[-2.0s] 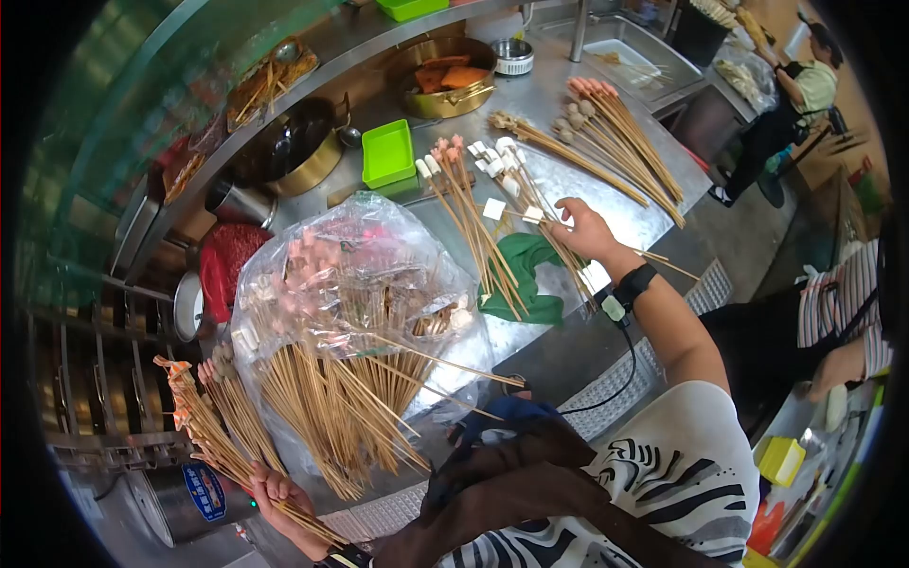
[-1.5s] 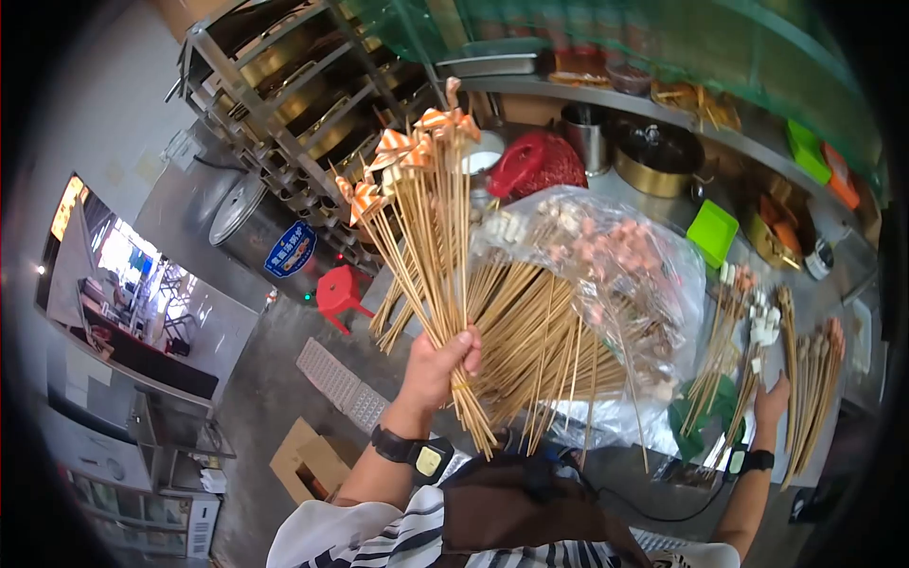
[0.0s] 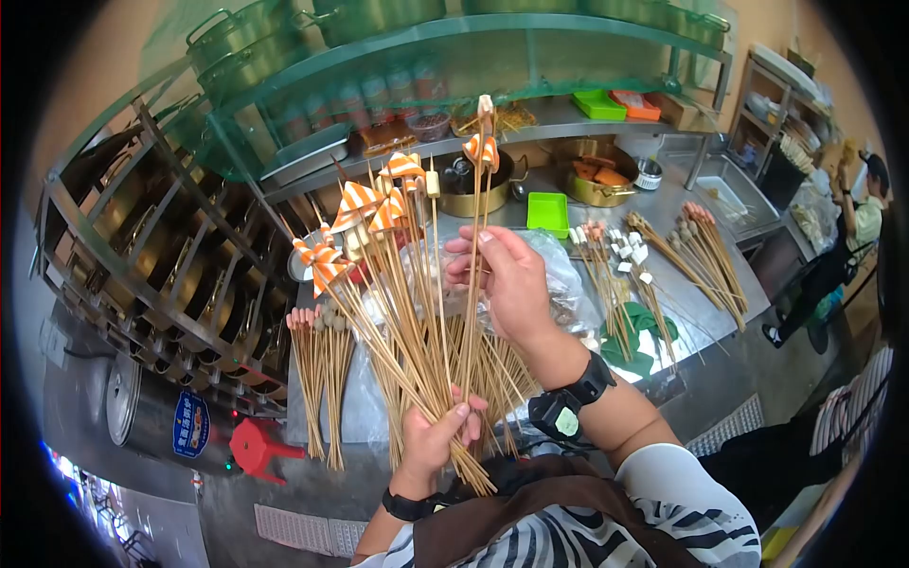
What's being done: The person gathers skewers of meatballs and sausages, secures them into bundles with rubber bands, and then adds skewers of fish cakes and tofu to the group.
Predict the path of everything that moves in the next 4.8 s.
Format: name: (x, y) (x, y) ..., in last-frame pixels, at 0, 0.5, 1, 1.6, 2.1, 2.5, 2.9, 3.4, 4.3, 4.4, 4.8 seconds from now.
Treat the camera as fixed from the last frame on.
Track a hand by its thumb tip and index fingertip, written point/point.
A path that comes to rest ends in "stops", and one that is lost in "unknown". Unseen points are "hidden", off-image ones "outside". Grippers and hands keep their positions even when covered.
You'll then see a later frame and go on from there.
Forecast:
bunch of fish cake and tofu skewers: (402, 319) (409, 319) (415, 332) (418, 338) (426, 336) (433, 336) (433, 335) (452, 321) (442, 327) (447, 329) (451, 329)
orange-striped fish cake piece: hidden hidden hidden hidden hidden hidden hidden hidden (546, 226) (549, 225) (490, 230)
left hand: (461, 404)/(461, 390) (469, 417)/(461, 403) (464, 415)/(460, 405) (468, 417)/(463, 415) (475, 420)/(471, 412) (481, 420)/(478, 408) (476, 415)/(475, 402) (481, 411)/(480, 406) (487, 402)/(486, 398) (484, 398)/(489, 400) (486, 393)/(497, 404)
right hand: (484, 234)/(463, 230) (576, 111)/(553, 119) (558, 96)/(539, 111) (551, 129)/(534, 146) (565, 148)/(553, 158) (482, 281)/(469, 293) (485, 327)/(474, 300) (553, 238)/(549, 207) (557, 201)/(535, 208) (559, 198)/(540, 213) (498, 199)/(479, 225)

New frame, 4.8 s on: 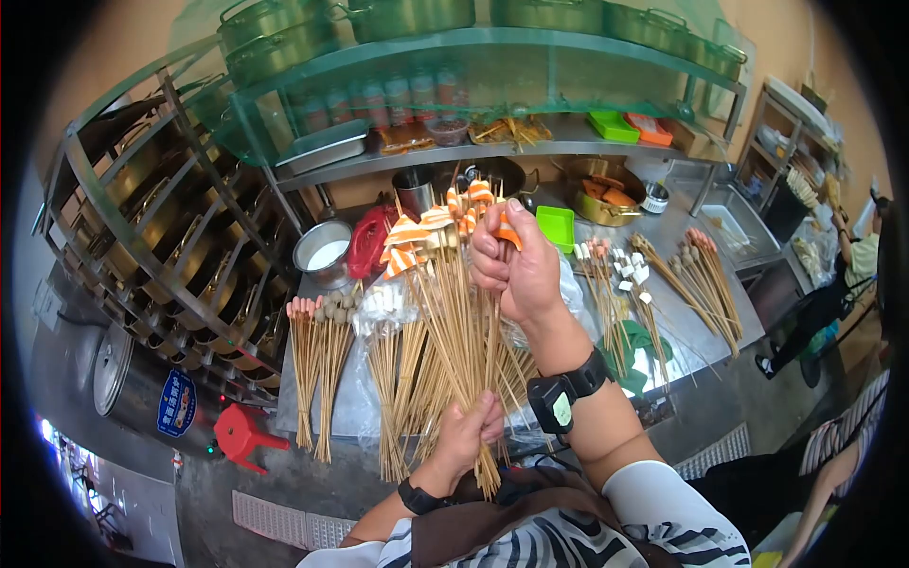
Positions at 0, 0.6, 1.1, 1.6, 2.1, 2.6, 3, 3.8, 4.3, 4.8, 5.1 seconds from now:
bunch of fish cake and tofu skewers: (457, 327) (446, 313) (455, 299) (417, 329) (456, 315) (513, 336) (497, 327) (478, 324) (426, 316) (500, 311) (510, 322)
single bamboo skewer: hidden (492, 308) (539, 236) (580, 169) (524, 376) (552, 365) (545, 358) (526, 353) (474, 340) (539, 355) (540, 368)
orange-striped fish cake piece: (508, 231) (498, 229) (470, 169) (646, 79) (577, 283) (608, 297) (591, 288) (562, 284) (500, 265) (574, 281) (577, 296)
left hand: (487, 392)/(496, 403) (481, 380)/(484, 387) (480, 383)/(476, 376) (453, 390)/(452, 386) (478, 391)/(484, 373) (518, 416)/(515, 416) (514, 412)/(512, 417) (500, 411)/(500, 410) (465, 397)/(467, 395) (512, 402)/(511, 401) (519, 404)/(518, 403)
right hand: (518, 203)/(498, 226) (517, 196)/(481, 206) (461, 175)/(482, 173) (668, 70)/(651, 73) (554, 267)/(549, 270) (572, 299)/(571, 297) (569, 288)/(566, 293) (556, 300)/(547, 312) (556, 417)/(565, 413) (569, 265)/(553, 250) (585, 276)/(570, 281)

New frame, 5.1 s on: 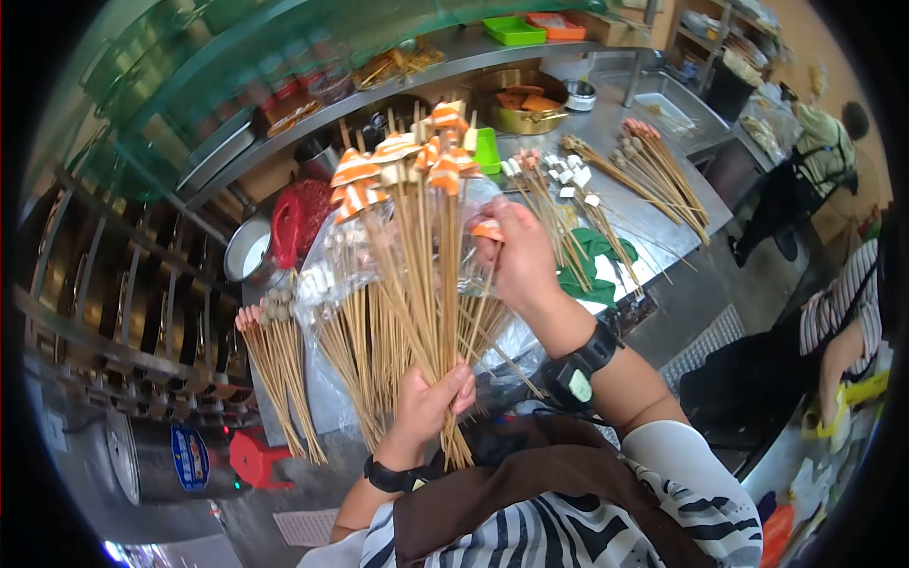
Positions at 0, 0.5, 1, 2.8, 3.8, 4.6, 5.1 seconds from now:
bunch of fish cake and tofu skewers: (426, 277) (354, 309) (316, 331) (352, 324) (331, 335) (361, 327) (360, 322)
orange-striped fish cake piece: (487, 230) (435, 269) (336, 369) (647, 215) (635, 228) stops
left hand: (463, 366)/(463, 365) (418, 374)/(421, 372) (372, 381)/(380, 378) (403, 367)/(411, 372) (410, 404)/(405, 380) (426, 398)/(427, 376) (427, 396)/(423, 370)
right hand: (499, 200)/(484, 210) (472, 221)/(469, 228) (362, 351)/(371, 353) (649, 225)/(645, 229) (394, 324)/(405, 313) (392, 280)/(396, 261) (387, 278)/(382, 261)

